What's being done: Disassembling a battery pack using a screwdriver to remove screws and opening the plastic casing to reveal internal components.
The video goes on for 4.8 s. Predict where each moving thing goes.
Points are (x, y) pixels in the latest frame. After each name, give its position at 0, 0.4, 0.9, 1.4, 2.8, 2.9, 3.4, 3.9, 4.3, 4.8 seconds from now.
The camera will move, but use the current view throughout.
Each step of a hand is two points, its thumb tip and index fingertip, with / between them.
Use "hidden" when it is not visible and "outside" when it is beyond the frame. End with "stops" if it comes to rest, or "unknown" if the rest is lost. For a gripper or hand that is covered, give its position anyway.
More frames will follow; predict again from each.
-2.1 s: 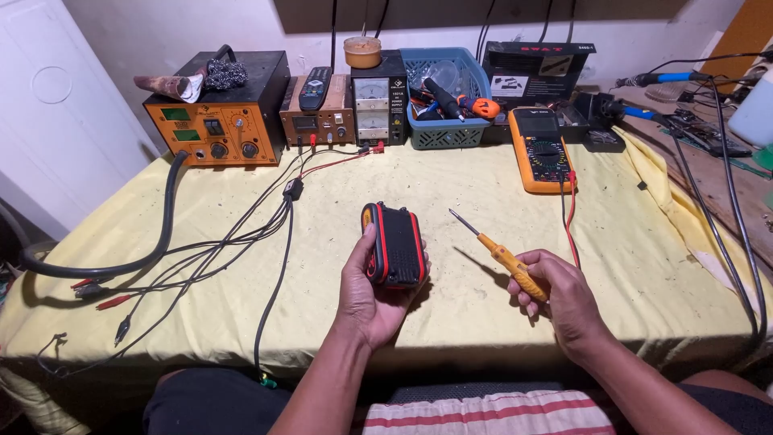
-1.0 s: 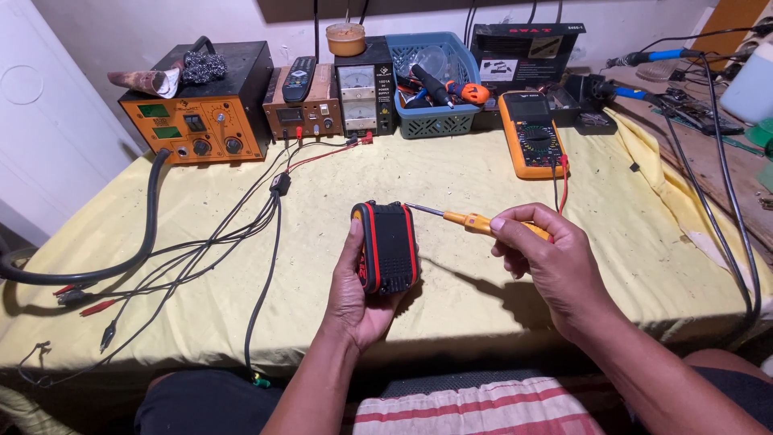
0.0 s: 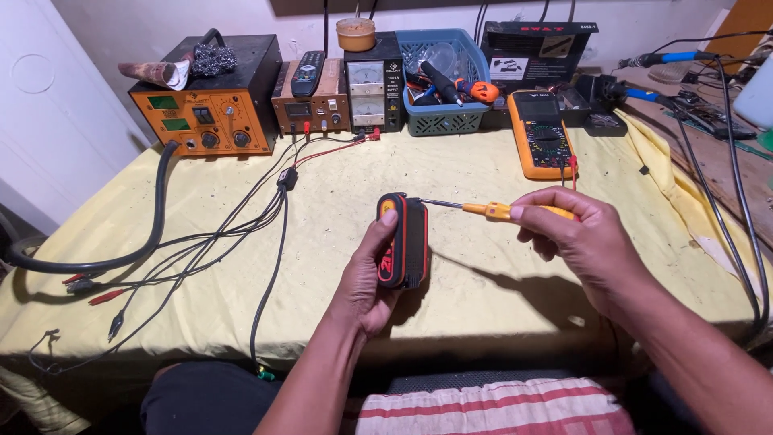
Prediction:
black and red battery pack: (402, 242) (403, 255) (404, 257) (399, 257) stops
yellow-handled screwdriver: (498, 211) (498, 220) (500, 220) (491, 223) (485, 205) stops
left hand: (391, 213)/(408, 220) (395, 218)/(416, 232) (401, 224)/(411, 233) (395, 223)/(407, 232) (420, 245)/(411, 234) stops
right hand: (512, 214)/(511, 211) (519, 198)/(514, 218) (511, 208)/(512, 224) (506, 206)/(508, 226) (502, 212)/(503, 189) (503, 186)/(505, 196) (506, 179)/(513, 197) (505, 175)/(510, 188) (505, 207)/(506, 188) (507, 203)/(508, 184)

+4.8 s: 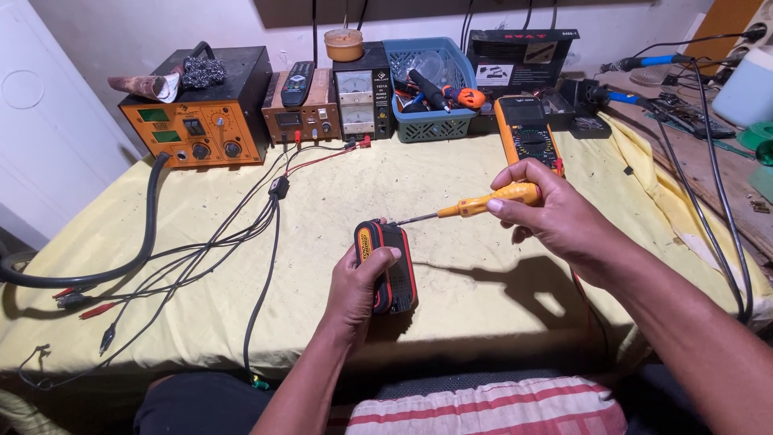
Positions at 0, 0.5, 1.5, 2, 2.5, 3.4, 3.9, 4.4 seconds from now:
yellow-handled screwdriver: (471, 207) (472, 207) (473, 209) (474, 212) (473, 208) (495, 234) (485, 237) (490, 246)
right hand: (493, 207)/(493, 188) (493, 207)/(495, 189) (490, 188)/(497, 198) (494, 193)/(494, 201) (488, 195)/(492, 189) (503, 243)/(511, 228) (456, 228)/(455, 229) (403, 219)/(404, 230)

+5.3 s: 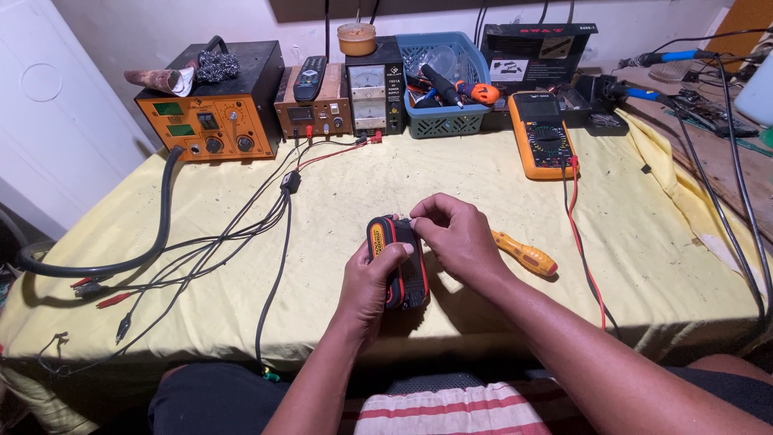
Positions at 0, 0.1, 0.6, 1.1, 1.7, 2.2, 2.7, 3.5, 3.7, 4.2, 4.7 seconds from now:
yellow-handled screwdriver: (506, 243) (506, 243) (506, 243) (506, 243) (503, 224) (487, 222) (483, 269) stops
small dark screw: (408, 219) (408, 218) hidden hidden hidden hidden (510, 221) stops
left hand: (424, 246)/(415, 238) (423, 246)/(414, 240) (420, 247)/(413, 240) (415, 249)/(409, 243) (415, 240)/(410, 240) (395, 233)/(400, 220) (387, 232)/(398, 227) (388, 233)/(396, 232) (388, 233)/(394, 233) (391, 234)/(397, 234) (391, 237)/(396, 224)
right hand: (418, 222)/(412, 216) (418, 221)/(412, 215) (499, 214)/(494, 205) (513, 228)/(508, 220) (520, 237)/(516, 224) (511, 210)/(507, 214) (506, 252)/(501, 258) (492, 244)/(502, 266) (493, 242)/(505, 267) (491, 240)/(509, 272) (486, 262)/(499, 271)

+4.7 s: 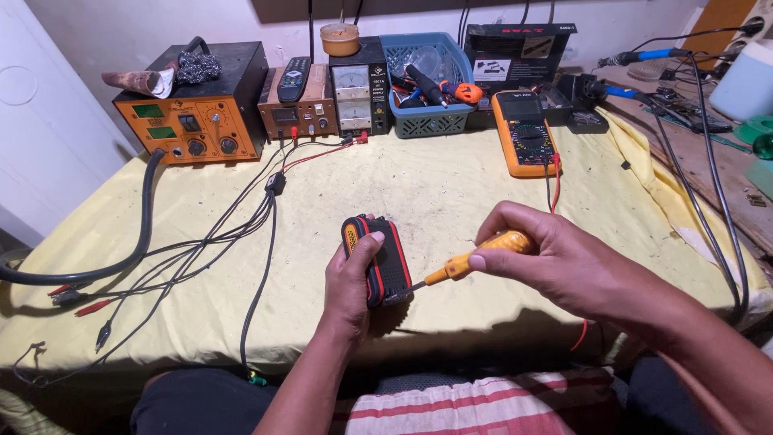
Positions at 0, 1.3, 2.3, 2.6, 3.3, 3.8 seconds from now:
right hand: (470, 258)/(483, 267) (486, 269)/(484, 251) (488, 242)/(499, 264) (487, 218)/(508, 257) (496, 265)/(495, 249) (492, 257)/(489, 247)

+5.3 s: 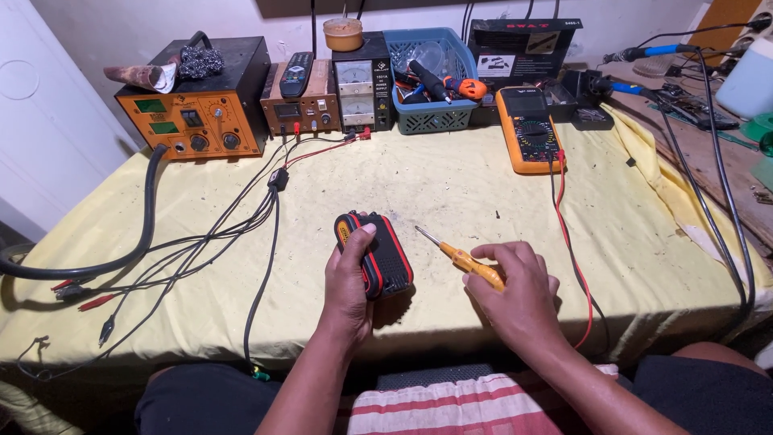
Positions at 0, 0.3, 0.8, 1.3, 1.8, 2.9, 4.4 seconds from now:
yellow-handled screwdriver: (463, 260) (465, 262) (465, 262) (465, 262) (468, 260) (483, 261) (480, 262)
small dark screw: hidden hidden (390, 290) (502, 219) stops
left hand: (375, 227)/(375, 236) (374, 223)/(372, 231) (379, 227)/(377, 234) (381, 226)/(379, 234) (382, 226)/(378, 235) (380, 231)/(378, 236) (392, 229)/(387, 233)
right hand: (469, 282)/(473, 259) (401, 274)/(408, 294) (395, 283)/(401, 286) (505, 220)/(508, 222) (483, 281)/(485, 266) (512, 242)/(508, 247) (503, 236)/(510, 254)

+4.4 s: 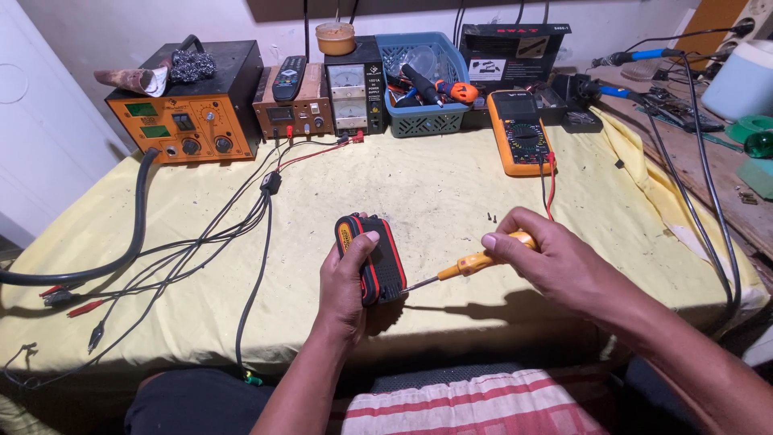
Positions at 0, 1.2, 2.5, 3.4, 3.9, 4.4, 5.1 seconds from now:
yellow-handled screwdriver: (471, 263) (472, 260) (475, 261) (479, 265) (477, 264) (480, 267) (485, 275)
left hand: (384, 231)/(380, 236) (374, 238)/(378, 234) (373, 238)/(376, 231) (371, 237)/(372, 220) (372, 237)/(373, 220) (370, 238)/(375, 236) (371, 237)/(370, 222)
right hand: (495, 238)/(502, 256) (489, 251)/(494, 251) (500, 261)/(495, 244) (492, 231)/(512, 262) (489, 252)/(504, 258) (494, 276)/(498, 262) (503, 295)/(472, 275)

